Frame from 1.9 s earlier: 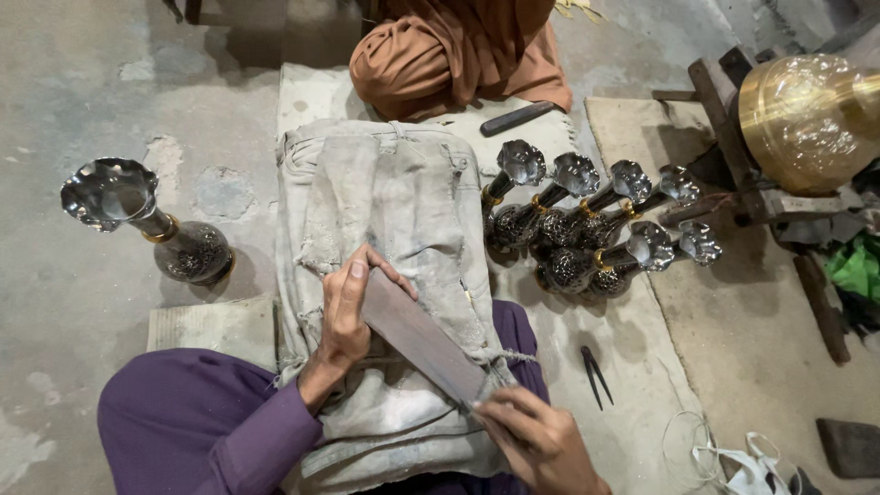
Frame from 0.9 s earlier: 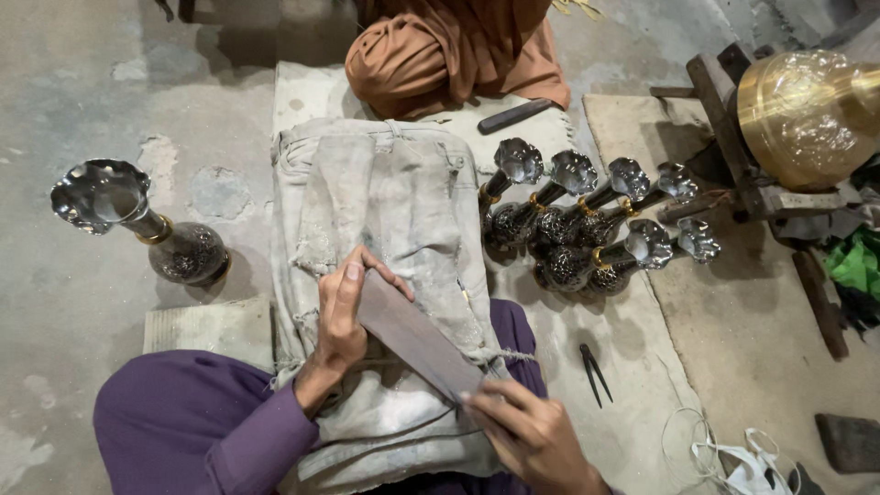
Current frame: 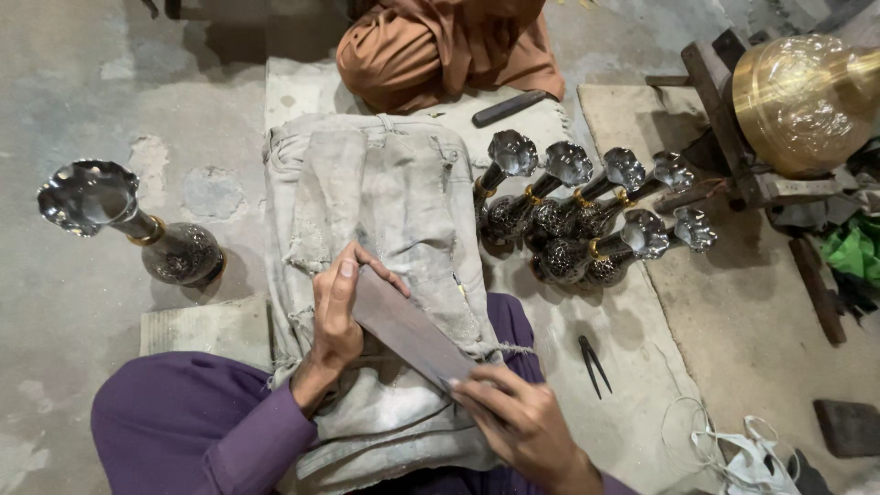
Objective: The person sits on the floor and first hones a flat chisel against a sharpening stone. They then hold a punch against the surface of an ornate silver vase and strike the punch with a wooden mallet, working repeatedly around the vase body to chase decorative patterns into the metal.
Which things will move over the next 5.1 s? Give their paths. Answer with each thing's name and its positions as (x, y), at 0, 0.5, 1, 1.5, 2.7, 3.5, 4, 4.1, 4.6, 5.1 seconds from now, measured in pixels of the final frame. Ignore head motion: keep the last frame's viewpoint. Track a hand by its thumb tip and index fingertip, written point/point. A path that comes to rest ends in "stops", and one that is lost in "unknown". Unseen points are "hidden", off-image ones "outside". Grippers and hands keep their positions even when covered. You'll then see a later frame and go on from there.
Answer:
small wooden-handled chisel: (481, 406) (463, 390) (470, 327) (503, 406) (503, 423) (475, 397) (473, 395) (500, 417) stops
right hand: (462, 404)/(457, 386) (451, 389)/(447, 374) (455, 325)/(452, 312) (485, 408)/(476, 387) (482, 415)/(476, 399) (458, 398)/(458, 380) (454, 391)/(453, 376) (476, 407)/(472, 391) stops

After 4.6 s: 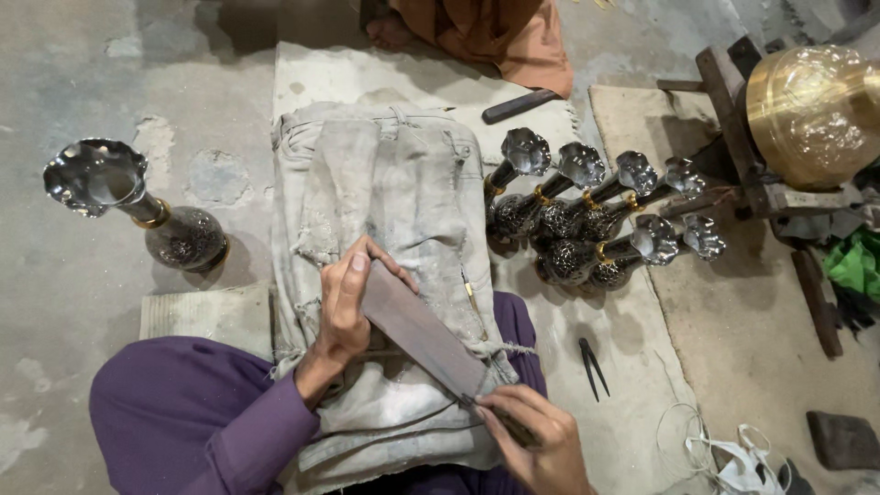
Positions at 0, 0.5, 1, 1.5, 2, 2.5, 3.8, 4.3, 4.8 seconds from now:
small wooden-handled chisel: (506, 422) (504, 416) (492, 405) (475, 388) (469, 379) (474, 386) (499, 403) stops
right hand: (479, 408)/(480, 393) (478, 402)/(478, 390) (465, 398)/(467, 381) (455, 385)/(454, 369) (453, 378)/(454, 364) (456, 385)/(456, 370) (480, 407)/(475, 389) stops

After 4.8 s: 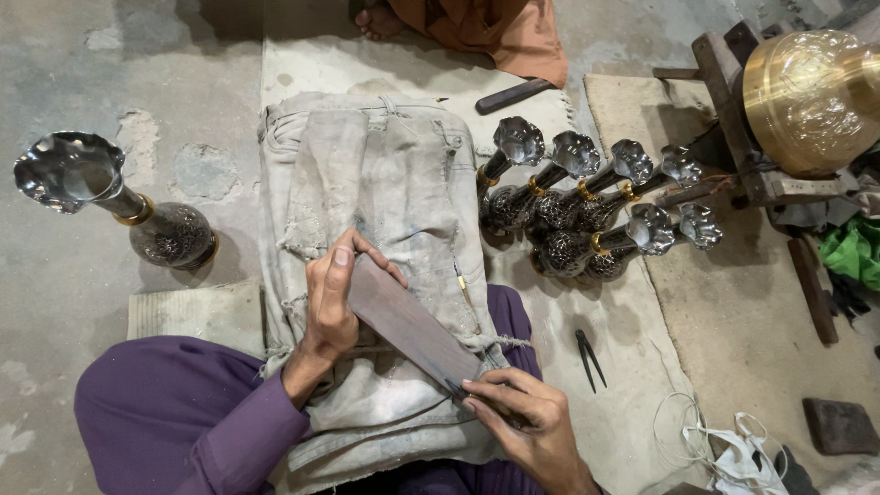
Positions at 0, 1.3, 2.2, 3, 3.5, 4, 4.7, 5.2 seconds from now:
small wooden-handled chisel: (492, 403) (498, 419) (502, 419) (470, 386) (484, 396) (494, 404) (470, 380) (463, 375)
right hand: (470, 403)/(465, 381) (471, 404)/(473, 390) (475, 405)/(475, 389) (452, 381)/(451, 366) (463, 388)/(461, 373) (468, 387)/(466, 373) (449, 375)/(450, 361) (446, 372)/(448, 358)

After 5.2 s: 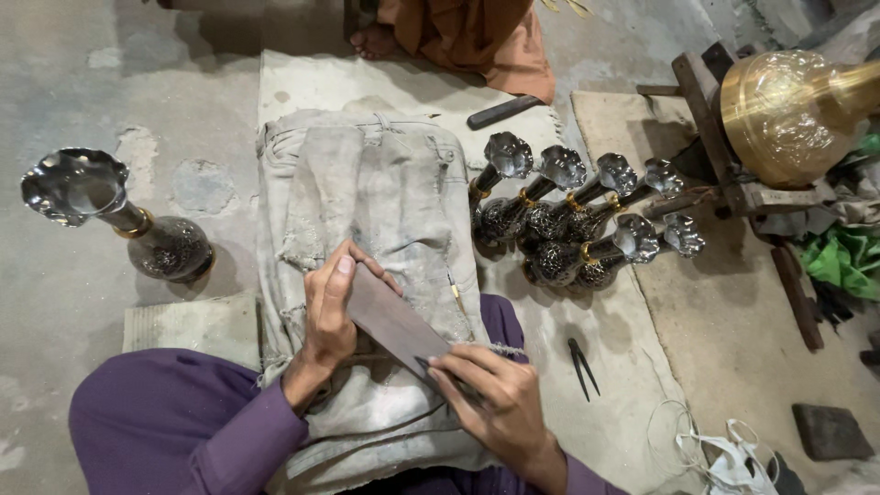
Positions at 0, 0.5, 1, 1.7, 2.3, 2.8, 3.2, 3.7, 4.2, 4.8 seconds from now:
small wooden-handled chisel: (458, 384) (452, 380) (456, 384) (495, 421) (472, 395) (463, 385) (480, 399) (476, 393) (473, 390) (437, 350)
right hand: (442, 381)/(444, 367) (435, 378)/(436, 366) (440, 381)/(440, 369) (465, 404)/(466, 393) (447, 385)/(448, 373) (443, 379)/(444, 364) (454, 391)/(455, 377) (451, 386)/(453, 372) (445, 378)/(444, 369) (425, 349)/(420, 334)

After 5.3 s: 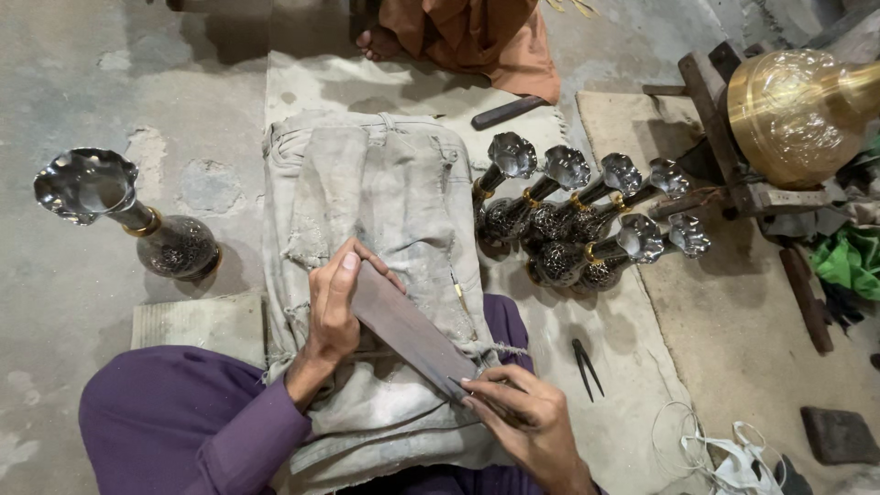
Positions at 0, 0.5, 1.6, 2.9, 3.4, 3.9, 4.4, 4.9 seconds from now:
flat grey sharpening stone: (411, 327) (410, 326) (412, 326) (417, 335) (573, 325) (550, 378) (561, 386) (561, 386)
small wooden-handled chisel: (492, 403) (488, 404) (490, 406) hidden (344, 344) (324, 351) (328, 321) (327, 323)
left hand: (346, 256)/(379, 272) (347, 258)/(377, 271) (349, 258)/(381, 274) (361, 265)/(395, 275) (390, 323)/(399, 297) (355, 342)/(351, 323) (376, 341)/(376, 329) (376, 340)/(376, 330)
right hand: (472, 401)/(468, 381) (466, 401)/(462, 382) (465, 399)/(463, 382) (461, 365)/(476, 294) (559, 362)/(582, 329) (549, 365)/(571, 351) (534, 198)/(537, 179) (507, 201)/(506, 181)

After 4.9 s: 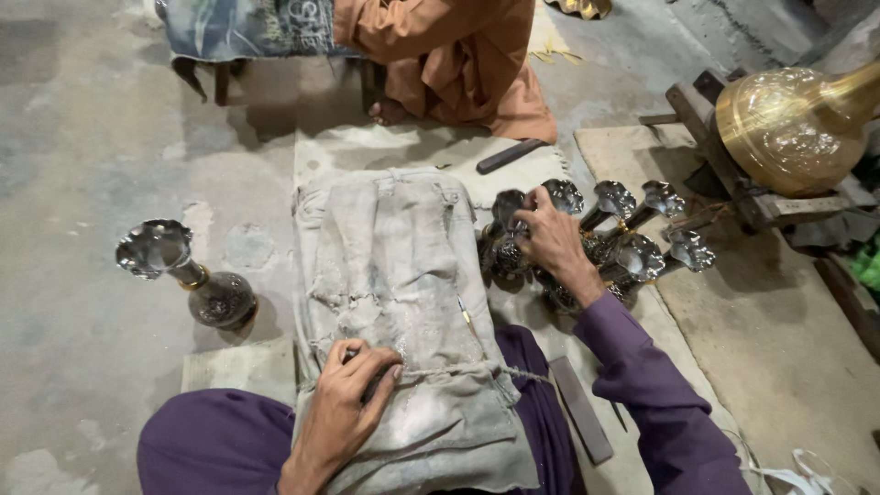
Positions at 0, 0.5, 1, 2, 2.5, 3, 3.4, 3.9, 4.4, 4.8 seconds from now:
small wooden-handled chisel: (351, 357) (352, 356) (354, 351) hidden hidden hidden hidden (388, 370) (307, 324) (325, 302)
ornate silver vase with gold bands: (492, 232) (501, 255) (540, 229) (401, 275) (398, 278) (399, 316) (400, 324) (400, 324) (400, 323) (394, 327)
grey twisted rope: (455, 370) (455, 370) (455, 370) (434, 436) (424, 465) (431, 464) (425, 406) (459, 406) stops
left hand: (396, 371)/(396, 362) (398, 372)/(398, 361) (401, 372)/(399, 365) (401, 397)/(399, 377) (401, 465)/(382, 446) (412, 450)/(396, 428) (364, 402)/(375, 428) (372, 376)/(397, 384) (310, 334)/(319, 307) (352, 322)/(337, 279)
right hand: (516, 236)/(513, 218) (520, 267)/(522, 241) (580, 259)/(598, 228) (451, 384)/(456, 370) (430, 391)/(432, 378) (460, 460)/(454, 441) (480, 391)/(480, 354) outside (430, 469)/(387, 445) (392, 476)/(376, 444)

